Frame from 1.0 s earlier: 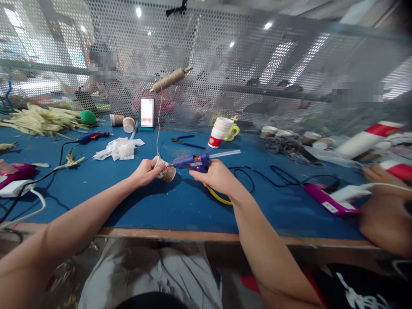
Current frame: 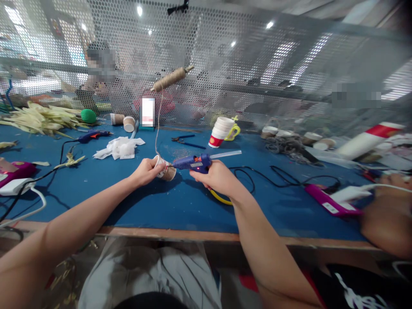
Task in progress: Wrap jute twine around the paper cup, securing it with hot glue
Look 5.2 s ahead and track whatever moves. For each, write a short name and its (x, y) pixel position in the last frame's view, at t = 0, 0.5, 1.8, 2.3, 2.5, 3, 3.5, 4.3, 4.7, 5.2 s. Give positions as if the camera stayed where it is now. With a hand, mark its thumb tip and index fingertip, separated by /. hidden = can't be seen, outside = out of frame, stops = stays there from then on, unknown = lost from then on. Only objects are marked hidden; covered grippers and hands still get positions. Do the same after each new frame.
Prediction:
twine-wrapped paper cup: (167, 172) (166, 172) (167, 171) (168, 170) (169, 171) (173, 173) (174, 175) (177, 178) stops
blue hot glue gun: (197, 162) (195, 164) (196, 159) (194, 155) (204, 147) (196, 155) hidden hidden hidden hidden
jute twine strand: (157, 137) (157, 138) (157, 137) (157, 136) (156, 136) (159, 137) (178, 134) (187, 139) (186, 140) (181, 142)
left hand: (166, 163)/(167, 170) (165, 162)/(166, 170) (166, 165)/(166, 171) (167, 164)/(166, 173) (167, 165)/(164, 174) (172, 173)/(165, 182) (174, 168)/(174, 178) (175, 170)/(177, 181) (175, 172)/(173, 184) (174, 174)/(170, 186)
right hand: (191, 173)/(198, 181) (190, 174)/(197, 182) (189, 169)/(196, 176) (188, 165)/(191, 171) (196, 153)/(199, 155) (194, 152)/(198, 157) (178, 148)/(177, 151) (183, 148)/(183, 153) (182, 150)/(182, 155) (178, 154)/(179, 160)

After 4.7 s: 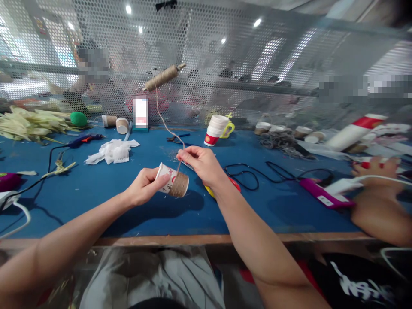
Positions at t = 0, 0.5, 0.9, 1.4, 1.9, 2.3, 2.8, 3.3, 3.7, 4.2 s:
twine-wrapped paper cup: (174, 182) (175, 182) (175, 183) (175, 182) (169, 168) (164, 168) (171, 182) (172, 190) (174, 193) (174, 197)
jute twine strand: (180, 141) (176, 143) (173, 145) (170, 146) (155, 144) (156, 144) (164, 146) (161, 148) (165, 139) (159, 130)
left hand: (170, 175)/(169, 187) (169, 178)/(167, 191) (169, 181)/(161, 194) (168, 181)/(160, 195) (167, 171)/(170, 174) (164, 164)/(169, 165) (173, 176)/(167, 189) (175, 178)/(167, 192) (177, 182)/(172, 195) (178, 185)/(169, 199)
right hand: (177, 152)/(178, 157) (173, 156)/(175, 162) (171, 159)/(172, 167) (168, 162)/(171, 169) (176, 159)/(170, 164) (169, 174)/(167, 157) (165, 159)/(163, 163) (161, 165)/(160, 167) (161, 124)/(163, 129) (162, 139)/(159, 137)

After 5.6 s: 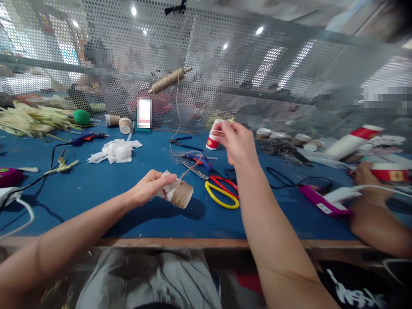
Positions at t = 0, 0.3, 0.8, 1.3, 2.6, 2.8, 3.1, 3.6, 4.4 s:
twine-wrapped paper cup: (177, 191) (177, 192) (178, 193) (179, 193) (174, 182) (173, 179) (174, 176) (169, 175) (166, 176)
blue hot glue gun: (200, 160) (200, 160) hidden hidden (199, 160) (199, 160) (203, 145) (209, 154) (199, 171)
left hand: (178, 175)/(173, 192) (178, 175)/(173, 192) (178, 177)/(179, 191) (178, 175)/(179, 191) (173, 169)/(170, 184) (172, 167)/(172, 182) (171, 165)/(173, 180) (168, 165)/(166, 177) (164, 166)/(158, 179)
right hand: (216, 122)/(212, 129) (221, 131)/(219, 140) (171, 154)/(163, 160) (176, 152)/(171, 165) (204, 164)/(207, 167) (201, 166)/(204, 168) (205, 158)/(203, 156) (197, 167)/(198, 169) (189, 179)/(194, 186)

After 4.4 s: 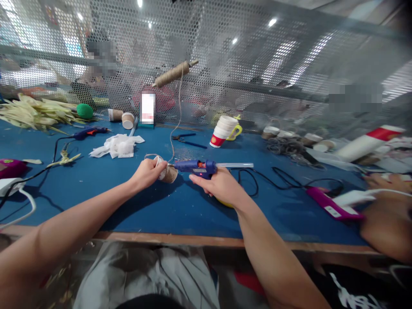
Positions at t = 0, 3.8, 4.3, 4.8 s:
right hand: (191, 176)/(196, 183) (191, 180)/(199, 191) (191, 180)/(197, 188) (190, 181)/(195, 188)

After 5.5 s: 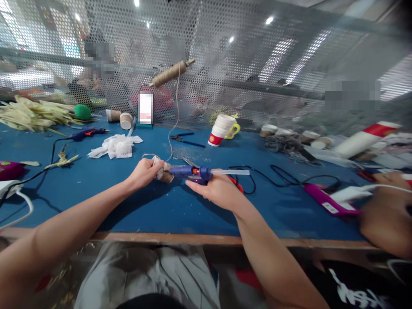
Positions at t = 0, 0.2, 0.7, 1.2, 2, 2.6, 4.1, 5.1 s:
blue hot glue gun: (197, 173) (197, 173) (198, 170) (198, 166) (200, 168) (199, 169) (199, 166) (196, 162)
left hand: (163, 163)/(162, 174) (163, 163)/(163, 173) (163, 163)/(162, 174) (165, 164)/(155, 176) (165, 164)/(154, 175) (164, 163)/(159, 175) (165, 163)/(155, 175) (166, 164)/(155, 176)
right hand: (188, 181)/(190, 184) (188, 181)/(190, 182) (189, 179)/(193, 185) (190, 175)/(195, 184) (190, 176)/(197, 186) (189, 178)/(197, 187) (189, 176)/(197, 185) (187, 172)/(194, 180)

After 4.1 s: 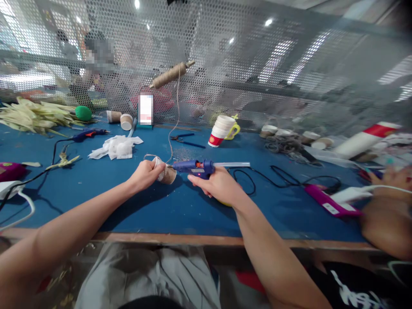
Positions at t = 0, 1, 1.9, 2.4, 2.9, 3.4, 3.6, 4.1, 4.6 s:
twine-wrapped paper cup: (166, 173) (166, 173) (178, 181) (179, 189) (176, 182) stops
blue hot glue gun: (199, 167) (196, 163) (204, 153) (212, 156) stops
jute twine strand: (169, 138) (169, 138) (170, 136) (171, 140) (178, 148) stops
left hand: (165, 164)/(155, 176) (166, 165)/(155, 177) (174, 181)/(161, 192) (176, 187)/(167, 197) (175, 171)/(169, 186) (175, 170)/(173, 184) (176, 171)/(172, 184) (175, 173)/(169, 188) (174, 175)/(162, 190)
right hand: (189, 177)/(197, 186) (187, 173)/(194, 180) (203, 154)/(207, 159) (166, 164)/(160, 172) (182, 158)/(183, 162) (182, 158)/(185, 165) (181, 157)/(185, 164) (179, 159)/(181, 165) (176, 163)/(179, 169)

